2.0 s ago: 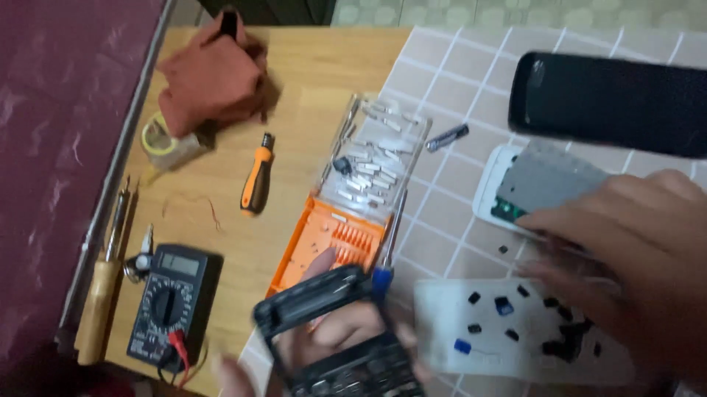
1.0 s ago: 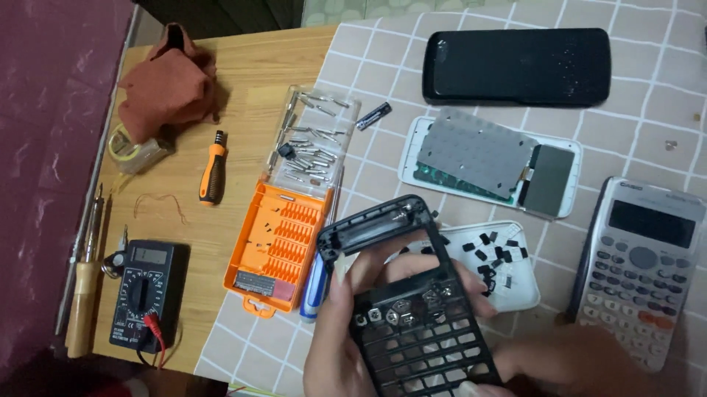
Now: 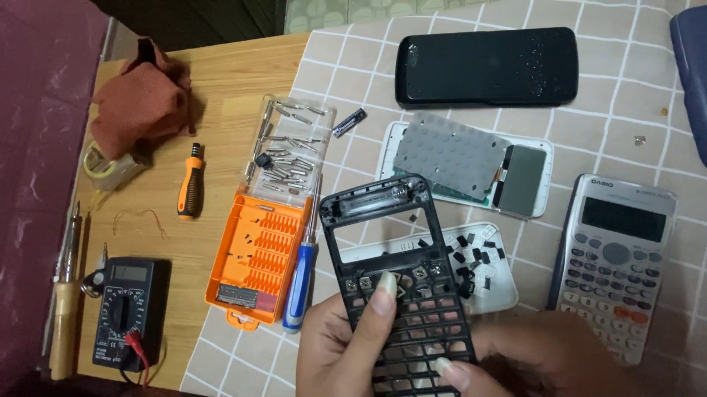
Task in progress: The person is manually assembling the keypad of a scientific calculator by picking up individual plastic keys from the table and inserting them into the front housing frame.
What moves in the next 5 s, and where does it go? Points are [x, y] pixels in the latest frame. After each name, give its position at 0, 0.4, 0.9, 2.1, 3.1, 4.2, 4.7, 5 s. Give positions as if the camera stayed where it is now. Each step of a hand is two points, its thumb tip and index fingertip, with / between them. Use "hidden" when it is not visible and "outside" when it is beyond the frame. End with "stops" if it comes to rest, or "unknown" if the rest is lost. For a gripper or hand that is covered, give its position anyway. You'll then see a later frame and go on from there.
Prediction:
black calculator front housing frame: [398, 291] [390, 290] [383, 292] [373, 292] [380, 287] [389, 280] stops
left hand: [391, 273]/[440, 274] [379, 276]/[416, 286] [381, 270]/[406, 294] [389, 205]/[415, 244] [379, 250]/[394, 240] [367, 266]/[374, 221] [358, 275]/[367, 229] [345, 278]/[369, 229]
right hand: [445, 368]/[455, 347] [412, 347]/[420, 312] [434, 356]/[432, 302] [451, 332]/[462, 292] [442, 315]/[456, 309] [432, 300]/[439, 326] [439, 303]/[444, 329] [440, 300]/[445, 331]

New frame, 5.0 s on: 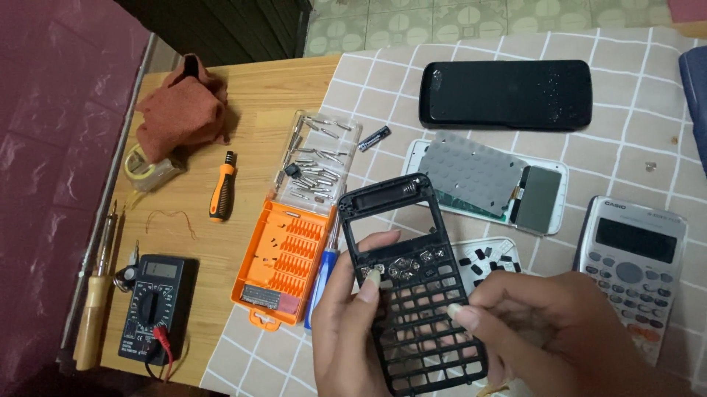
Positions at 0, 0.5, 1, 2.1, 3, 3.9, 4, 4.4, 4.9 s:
black calculator front housing frame: [411, 287] [409, 281] [432, 251] [406, 245] [347, 180] [379, 208] [380, 212] [395, 224] [415, 242]
left hand: [378, 280]/[398, 236] [318, 251]/[393, 201] [372, 183]/[436, 135] [352, 194]/[399, 142] [280, 132]/[328, 81] [312, 150]/[369, 95] [315, 154]/[374, 98] [338, 163]/[395, 110] [365, 177]/[419, 132]
right hand: [460, 310]/[463, 340] [459, 307]/[472, 336] [475, 321]/[485, 238] [382, 321]/[422, 226] [479, 329]/[465, 290] [452, 305]/[442, 286] [469, 298]/[462, 289] [524, 264]/[539, 289] [532, 264]/[503, 260]

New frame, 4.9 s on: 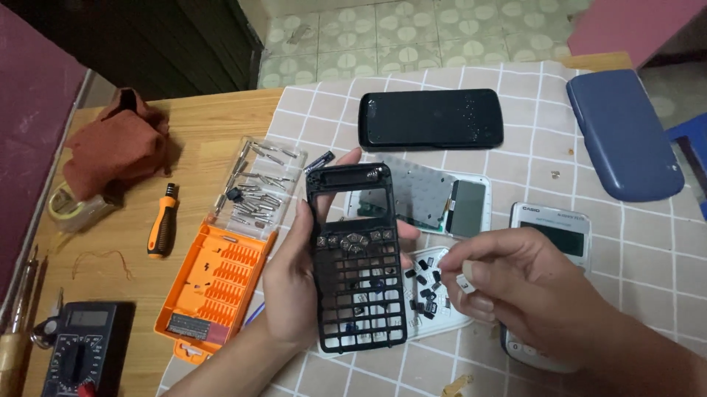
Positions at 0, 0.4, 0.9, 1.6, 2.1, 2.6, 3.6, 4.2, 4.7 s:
black calculator front housing frame: [356, 258] [354, 253] [362, 258] [361, 255] [359, 256] [351, 242] [323, 227] [319, 225] [357, 257]
silver Casio calculator: [549, 282] [549, 282] [549, 282] [520, 297] [516, 306] stops
small white key: [465, 283] [544, 209] hidden hidden hidden hidden hidden hidden hidden
left hand: [301, 199]/[352, 155] [300, 197]/[350, 154] [314, 197]/[363, 156] [314, 197]/[362, 154] [305, 197]/[355, 153] [290, 185]/[345, 142] [250, 182]/[293, 130] [244, 178]/[292, 127] [304, 202]/[349, 153]
right hand: [464, 269]/[440, 269] [540, 189]/[543, 223] [590, 230]/[588, 246] [550, 241]/[552, 249] [528, 305]/[518, 300] unknown

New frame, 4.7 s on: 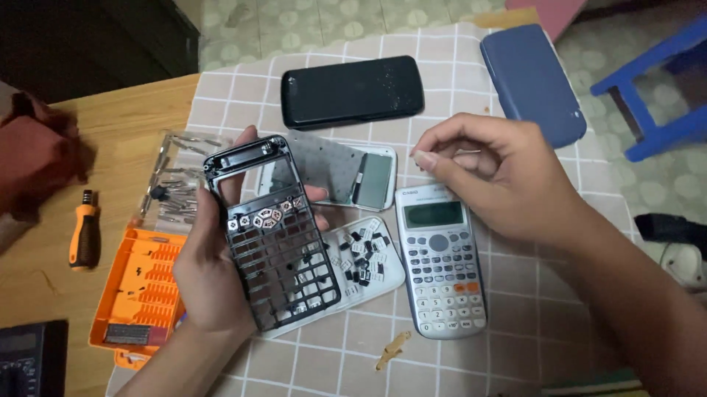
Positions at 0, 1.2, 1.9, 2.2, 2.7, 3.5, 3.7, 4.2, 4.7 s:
black calculator front housing frame: [272, 233] [292, 240] [290, 241] [292, 239] [294, 239] [291, 244] [290, 243] [294, 245] [286, 243]
blue DEL key: hidden [407, 170] [408, 219] [408, 231] [400, 229] hidden hidden hidden hidden
left hand: [199, 184]/[251, 130] [231, 194]/[308, 181] [227, 192]/[302, 182] [229, 191]/[297, 178] [233, 190]/[292, 188] [226, 187]/[335, 205] [225, 187]/[322, 196] [230, 187]/[301, 176] [221, 191]/[316, 199]
right hand: [421, 167]/[412, 159] [403, 184]/[396, 164] [418, 206]/[390, 217] [412, 228]/[391, 230] [399, 224]/[402, 234] [343, 293]/[343, 281] [296, 302]/[303, 301] [281, 299]/[258, 282] [337, 295]/[315, 270]

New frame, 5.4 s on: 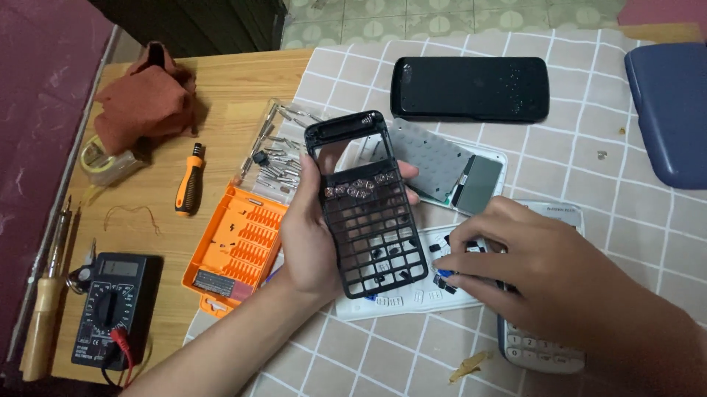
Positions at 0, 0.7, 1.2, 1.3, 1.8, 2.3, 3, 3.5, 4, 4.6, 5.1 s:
black calculator front housing frame: [366, 205] [370, 211] [374, 213] [374, 214] [379, 219] [386, 224] [392, 230] [394, 232] [398, 236] [398, 235] [328, 172]
blue DEL key: [445, 271] [506, 237] [501, 233] [496, 232] [479, 203] [426, 257] [384, 276] [383, 277] [383, 276] [381, 276] [326, 217]
left hand: [304, 153]/[367, 129] [313, 156]/[381, 155] [319, 159]/[382, 150] [321, 159]/[384, 153] [330, 160]/[391, 154] [336, 167]/[405, 170] [343, 168]/[405, 157] [345, 172]/[418, 178] [348, 171]/[436, 195] [348, 168]/[419, 168] [261, 126]/[329, 104]
right hand: [456, 282]/[443, 269] [513, 224]/[485, 246] [502, 226]/[488, 237] [496, 226]/[495, 227] [486, 215]/[478, 202] [424, 267]/[435, 252] [389, 283]/[394, 277] [391, 297]/[396, 285] [395, 339]/[395, 286] [400, 353]/[391, 284] [393, 302]/[389, 285]

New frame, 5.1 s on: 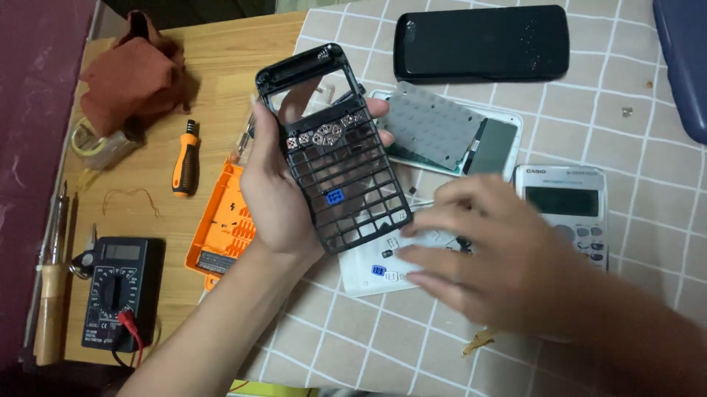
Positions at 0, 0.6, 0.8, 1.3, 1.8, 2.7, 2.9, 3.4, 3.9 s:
black calculator front housing frame: [334, 149] [343, 159] [344, 159] [355, 172] [377, 187] [390, 206] [390, 206] [383, 198] [382, 196]
blue DEL key: [334, 197] [344, 209] [343, 208] [353, 219] [371, 232] hidden hidden [368, 244] [367, 241]
blue AC key: [378, 270] [387, 266] [397, 281] [475, 280] [481, 260] hidden hidden [349, 245] [350, 243]
left hand: [258, 99]/[332, 71] [268, 107]/[377, 106] [267, 107]/[376, 107] [284, 114]/[359, 90] [310, 129]/[384, 106] [288, 127]/[405, 125] [287, 134]/[401, 148] [269, 128]/[405, 113] [269, 134]/[385, 109]
right hand: [407, 284]/[404, 268] [393, 276]/[388, 257] [399, 300]/[389, 272] [473, 278]/[465, 275] [489, 267]/[466, 250] [354, 262]/[343, 253] [362, 290]/[348, 261] [398, 322]/[374, 257] [399, 322]/[377, 255]

